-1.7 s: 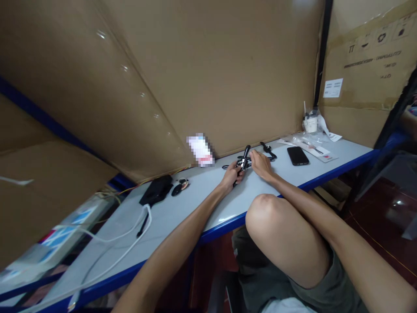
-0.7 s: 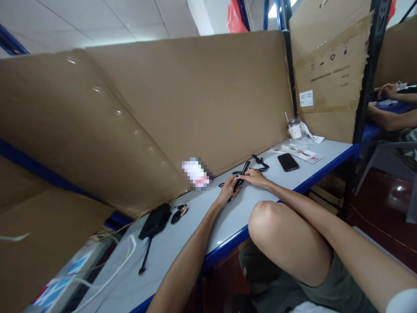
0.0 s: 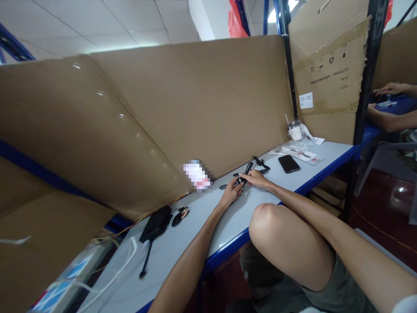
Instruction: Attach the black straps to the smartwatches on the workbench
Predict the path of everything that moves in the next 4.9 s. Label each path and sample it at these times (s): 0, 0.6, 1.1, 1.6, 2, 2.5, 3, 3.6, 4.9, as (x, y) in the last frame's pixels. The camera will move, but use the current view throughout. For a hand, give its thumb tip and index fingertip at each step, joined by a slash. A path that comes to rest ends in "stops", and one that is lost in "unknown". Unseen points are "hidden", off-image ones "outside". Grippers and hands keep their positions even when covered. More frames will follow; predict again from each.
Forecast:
left hand: (246, 182)/(244, 182) (243, 179)/(244, 183) (241, 177)/(242, 183) (244, 180)/(245, 184) (243, 181)/(244, 184) (247, 183)/(245, 183) (246, 181)/(245, 184) (242, 179)/(245, 184) (239, 176)/(242, 184)

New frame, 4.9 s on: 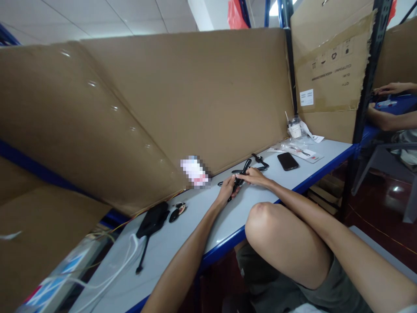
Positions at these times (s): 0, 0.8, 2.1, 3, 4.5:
bunch of black watches and straps: (259, 163) (259, 163) (259, 163) (247, 169) (246, 171)
left hand: (237, 173)/(240, 181) (239, 175)/(240, 181) (227, 181)/(227, 177) (245, 186)/(243, 180) (226, 175)/(231, 174)
right hand: (235, 175)/(247, 182) (237, 177)/(246, 183) (253, 166)/(258, 169) (253, 175)/(251, 171) (265, 165)/(264, 157)

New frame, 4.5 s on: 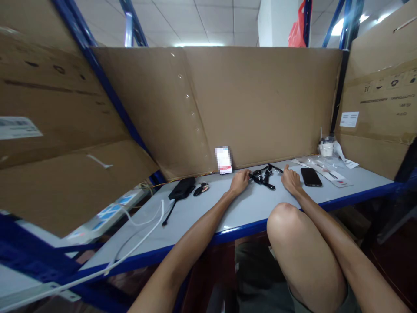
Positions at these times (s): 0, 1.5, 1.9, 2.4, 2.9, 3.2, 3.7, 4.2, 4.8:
left hand: (248, 173)/(252, 174) (263, 184)/(258, 185) (264, 185)/(258, 187) (261, 179)/(255, 190) (259, 180)/(256, 190) (258, 187)/(256, 190) (259, 182)/(257, 185) (259, 181)/(259, 185) (252, 169)/(250, 180)
right hand: (287, 175)/(287, 167) (278, 178)/(272, 170) (278, 179)/(273, 172) (277, 180)/(272, 173) (278, 180)/(273, 173) (279, 179)/(274, 173) (279, 177)/(275, 173) (279, 175)/(275, 168) (280, 171)/(279, 166)

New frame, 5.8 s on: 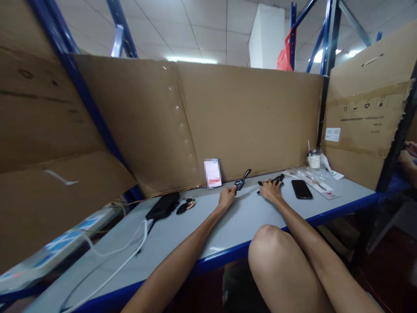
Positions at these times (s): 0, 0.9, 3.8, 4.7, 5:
black smartwatch with straps: (240, 183) (245, 194) stops
left hand: (237, 185)/(236, 196) (244, 188)/(240, 200) stops
right hand: (263, 187)/(263, 185) (248, 192)/(251, 190) stops

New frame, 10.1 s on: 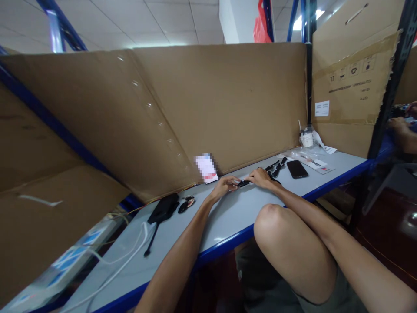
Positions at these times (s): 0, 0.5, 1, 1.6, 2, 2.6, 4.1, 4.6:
left hand: (238, 189)/(241, 184) (242, 190)/(247, 180) (240, 189)/(244, 182) (239, 188)/(243, 176) stops

